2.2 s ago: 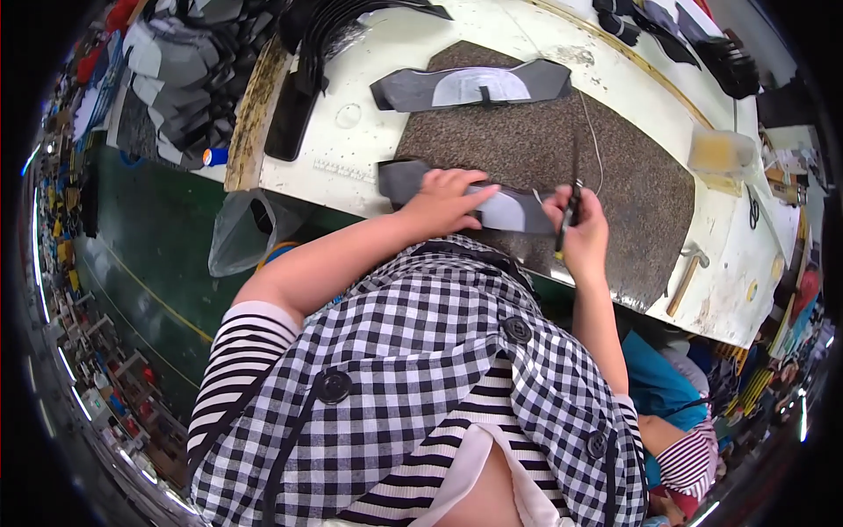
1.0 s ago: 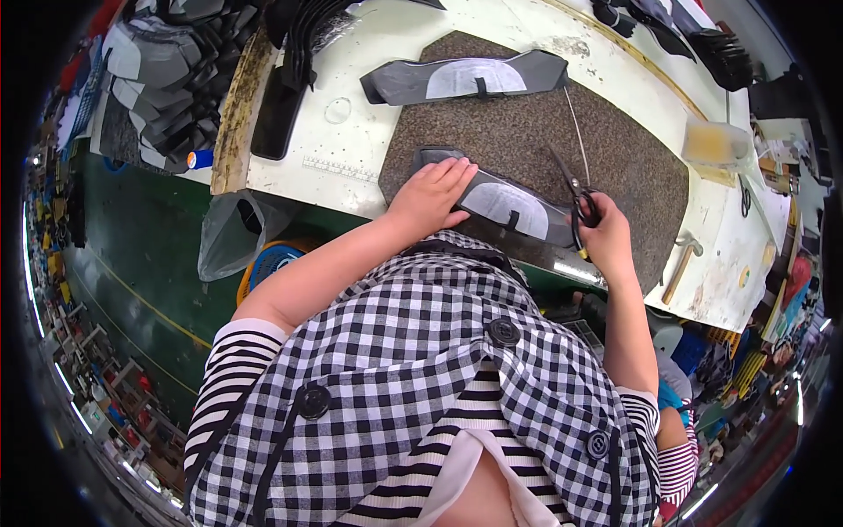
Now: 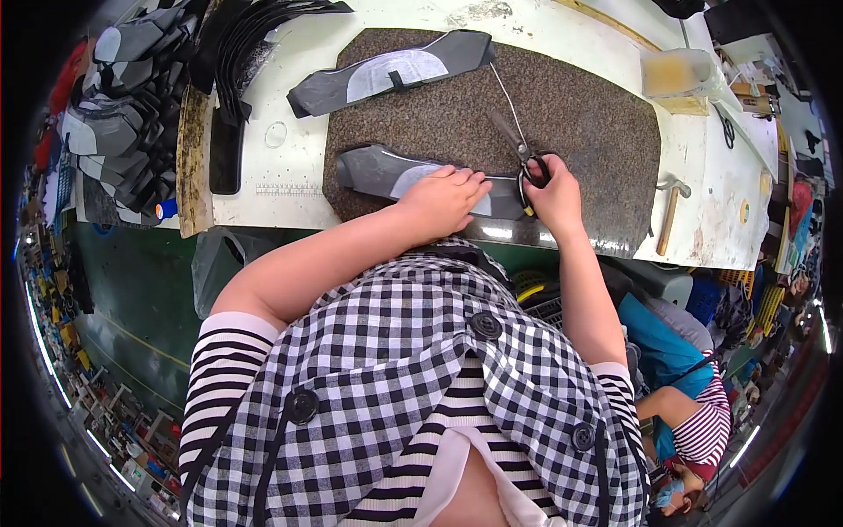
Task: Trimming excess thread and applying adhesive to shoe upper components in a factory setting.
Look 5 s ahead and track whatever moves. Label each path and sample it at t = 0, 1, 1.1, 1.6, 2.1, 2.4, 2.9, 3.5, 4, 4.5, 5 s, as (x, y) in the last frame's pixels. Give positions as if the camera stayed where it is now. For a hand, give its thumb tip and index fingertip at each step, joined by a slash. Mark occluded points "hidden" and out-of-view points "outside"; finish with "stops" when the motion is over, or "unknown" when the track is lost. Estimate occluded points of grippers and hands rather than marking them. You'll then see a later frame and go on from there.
black scissors with yellow grip tip: (524, 152) (534, 228) (534, 233) (520, 223) (509, 191) (536, 177) (695, 173) (495, 123) (281, 190) (315, 157) (579, 45)
thin white reinforcing tape: (507, 101) (510, 128) (510, 128) (510, 128) (514, 119) (508, 111) (594, 94) (458, 83) (319, 112) (317, 94) (441, 55)
gray shoe heel panel with pale patch: (437, 186) (418, 192) (413, 196) (411, 197) (409, 195) (417, 195) (386, 104) (377, 104) stops
left hand: (469, 220)/(486, 183) (453, 222)/(485, 177) (451, 226)/(484, 178) (449, 231)/(481, 180) (442, 230)/(469, 182) (411, 221)/(437, 164) (427, 128)/(426, 71) (437, 159)/(440, 144) (282, 195)/(288, 182) (160, 143)/(163, 128) unknown
right hand: (525, 181)/(535, 166) (532, 249)/(555, 238) (530, 259)/(554, 251) (517, 250)/(544, 239) (523, 206)/(527, 187) (544, 194)/(551, 188) (668, 145)/(670, 154) (454, 138)/(476, 127) (301, 179)/(298, 166) (326, 174)/(327, 164) (522, 30)/(545, 36)

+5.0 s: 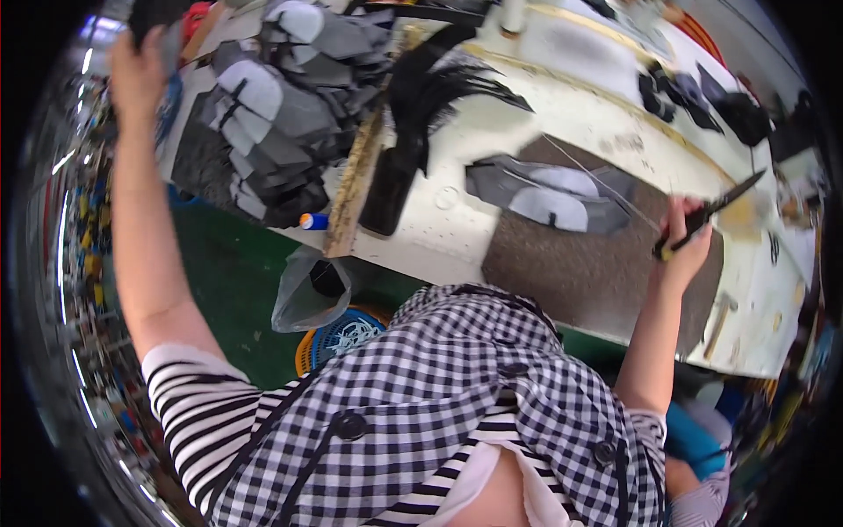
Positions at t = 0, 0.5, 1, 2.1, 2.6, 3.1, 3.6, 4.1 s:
black scissors with yellow grip tip: (702, 215) (773, 266) (620, 254) (617, 248) (543, 250) (572, 212) (769, 264) (537, 218)
thin white reinforcing tape: (609, 188) (718, 307) (624, 216) (626, 210) (627, 226) (627, 204) stops
gray shoe heel panel with pale patch: hidden hidden hidden (561, 287) (565, 272) (569, 257) stops
gray shoe heel panel with pale patch: (155, 29) (554, 300) (554, 294) (546, 304) (551, 312) (580, 335) (562, 303) (562, 303)
left hand: (170, 24)/(159, 18) (578, 307)/(581, 284) (533, 289)/(540, 267) (511, 297)/(519, 291) (556, 319)/(555, 319) (563, 327)/(570, 322) (529, 281)/(536, 251) (533, 278)/(531, 245)
right hand: (674, 197)/(684, 202) (743, 245)/(752, 249) (617, 265)/(621, 260) (600, 261)/(610, 251) (558, 273)/(562, 258) (570, 226)/(578, 219) (736, 262)/(743, 260) (542, 239)/(549, 228)

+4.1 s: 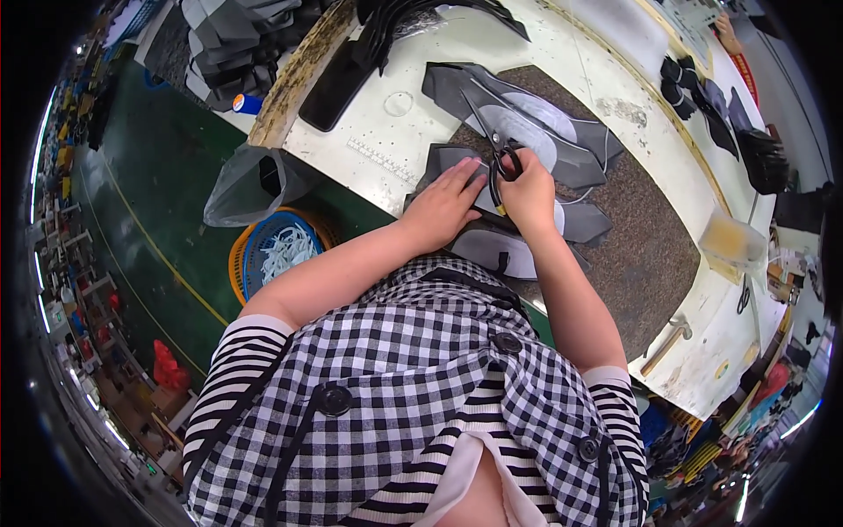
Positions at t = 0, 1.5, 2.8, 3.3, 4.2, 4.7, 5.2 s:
black scissors with yellow grip tip: (498, 149) (595, 188) (600, 269) (592, 259) (725, 289) (628, 384) (484, 188)
thin white reinforcing tape: (605, 165) (613, 154) (615, 183) (615, 183) (682, 232) (611, 263) (588, 228)
gray shoe heel panel with pale patch: (529, 208) (522, 203) (511, 205) (514, 206) (523, 213) (533, 190) (537, 189)
left hand: (476, 215)/(482, 177) (477, 208)/(498, 172) (532, 244)/(572, 213) (532, 244)/(574, 213) (488, 228)/(513, 209) (468, 232)/(506, 205) (452, 243)/(470, 215)
right hand: (497, 174)/(509, 164) (596, 211)/(604, 202) (592, 275)/(608, 279) (584, 280)/(603, 278) (706, 264)/(709, 279) (618, 389)/(624, 388) (490, 217)/(501, 205)

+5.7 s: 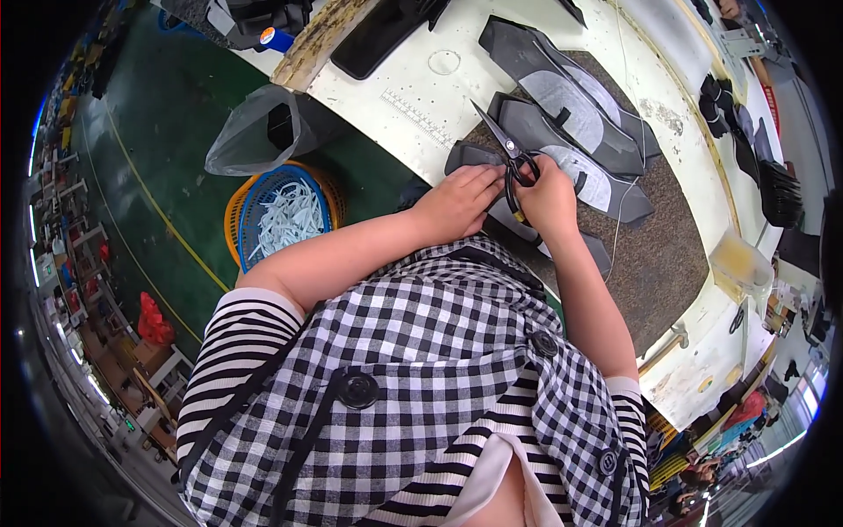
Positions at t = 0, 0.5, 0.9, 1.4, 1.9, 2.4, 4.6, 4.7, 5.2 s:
black scissors with yellow grip tip: (512, 150) (565, 202) (605, 230) (595, 215) (630, 233) (598, 290) (748, 394) (745, 363) (648, 217)
thin white reinforcing tape: (623, 200) (624, 204) (632, 191) (628, 189) (624, 190) (617, 203) (728, 275) (711, 245) (676, 154)
gray shoe heel panel with pale patch: (593, 92) (593, 92) (593, 92) (593, 92) (593, 92) (593, 92) (661, 118) (689, 118) (690, 115)
gray shoe heel panel with pale patch: (564, 108) (564, 108) (564, 108) (564, 108) (564, 108) (564, 108) (652, 131) (680, 124) (685, 124)
gray shoe heel panel with pale patch: (522, 221) (538, 223) (544, 226) (547, 227) (536, 220) (535, 219) (642, 177) (678, 168) (680, 165)
left hand: (481, 215)/(501, 183) (483, 212)/(511, 172) (481, 210)/(519, 184) (506, 230)/(539, 196) (538, 259)/(576, 229) (533, 257)/(577, 230) (598, 173)/(653, 137) (643, 186)/(691, 154) (630, 203)/(628, 190)
right hand: (515, 179)/(529, 173) (556, 232)/(570, 221) (585, 242)/(598, 246) (580, 236)/(592, 234) (618, 249)/(630, 246) (587, 305)/(604, 310) (745, 377)/(747, 375) (728, 338)/(735, 343) (623, 205)/(640, 212)

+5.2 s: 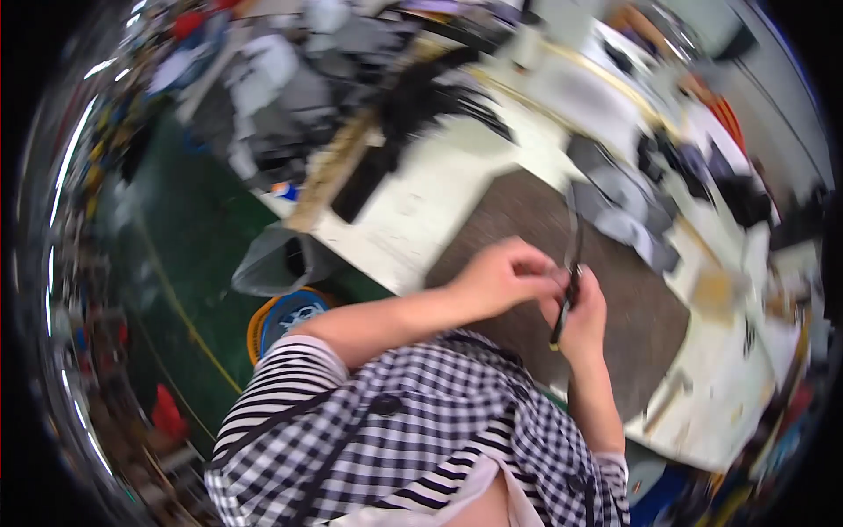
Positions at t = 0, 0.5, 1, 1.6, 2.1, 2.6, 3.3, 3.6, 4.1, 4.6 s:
black scissors with yellow grip tip: (570, 290) (471, 252) (484, 257) (658, 304) (563, 296) (549, 277) (578, 272) (637, 291) (735, 384) (736, 405)
thin white reinforcing tape: (574, 231) (492, 222) (467, 220) (545, 268) (553, 246) (548, 231) (549, 235) (560, 253) (657, 308) (677, 302)
gray shoe heel panel with pale patch: hidden (250, 69) (269, 67) (355, 178) (454, 263) (452, 259) (285, 202) (449, 295) (465, 316) (482, 315)
gray shoe heel panel with pale patch: hidden hidden hidden hidden hidden (506, 298) (506, 259) (508, 254) stops
left hand: (547, 284)/(546, 274) (407, 226)/(406, 230) (271, 79)/(311, 61) (379, 190)/(416, 133) (487, 314)/(509, 304) (479, 289)/(484, 282) (242, 208)/(246, 203) (478, 332)/(490, 312) (509, 326)/(530, 319) (558, 299)/(570, 270)
right hand: (545, 288)/(562, 288) (436, 267)/(452, 255) (447, 274)/(463, 269) (631, 281)/(635, 283) (538, 303)/(549, 304) (526, 287)/(539, 285) (575, 282)/(582, 279) (628, 272)/(633, 275) (724, 356)/(721, 365) (720, 378)/(719, 382)

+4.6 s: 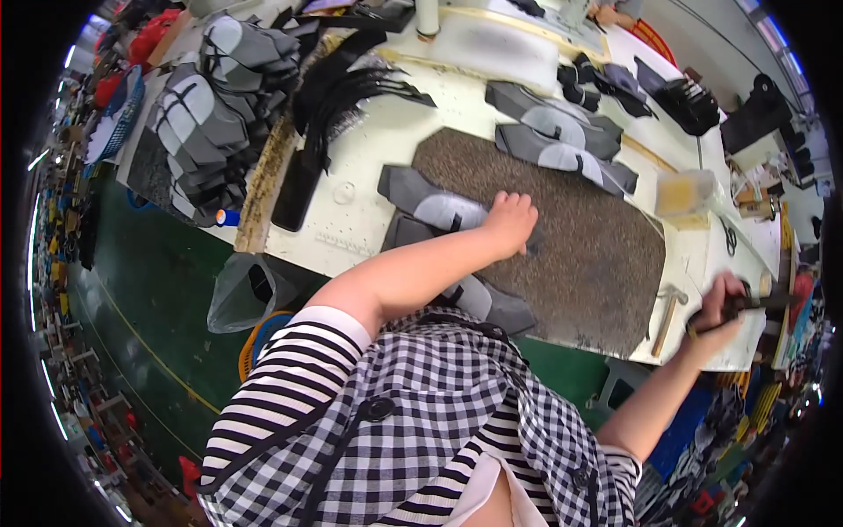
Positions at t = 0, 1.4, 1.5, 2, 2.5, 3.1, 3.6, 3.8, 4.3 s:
black scissors with yellow grip tip: (740, 303) (579, 251) (595, 258) (565, 241) (477, 182) (475, 187) (551, 233) (544, 228) (564, 228)
thin white reinforcing tape: (645, 213) (554, 196) (553, 197) (548, 193) (557, 203) (554, 199) (553, 198) (557, 203) (544, 184)
gray shoe heel panel with pale patch: (454, 213) (470, 234) (456, 228) (473, 229) stops
left hand: (524, 246)/(528, 215) (528, 259)/(536, 237) (519, 247)/(524, 226) (537, 235)/(554, 219) (438, 226)/(449, 203) (440, 230)/(453, 202) (439, 231)/(462, 205) (442, 229)/(462, 202) (507, 268)/(522, 234)
right hand: (715, 280)/(716, 284) (552, 259)/(560, 256) (570, 259)/(579, 257) (553, 250)/(562, 253) (476, 205)/(485, 199) (478, 209)/(485, 203) (536, 246)/(550, 244) (538, 244)/(548, 237) (557, 244)/(566, 240)

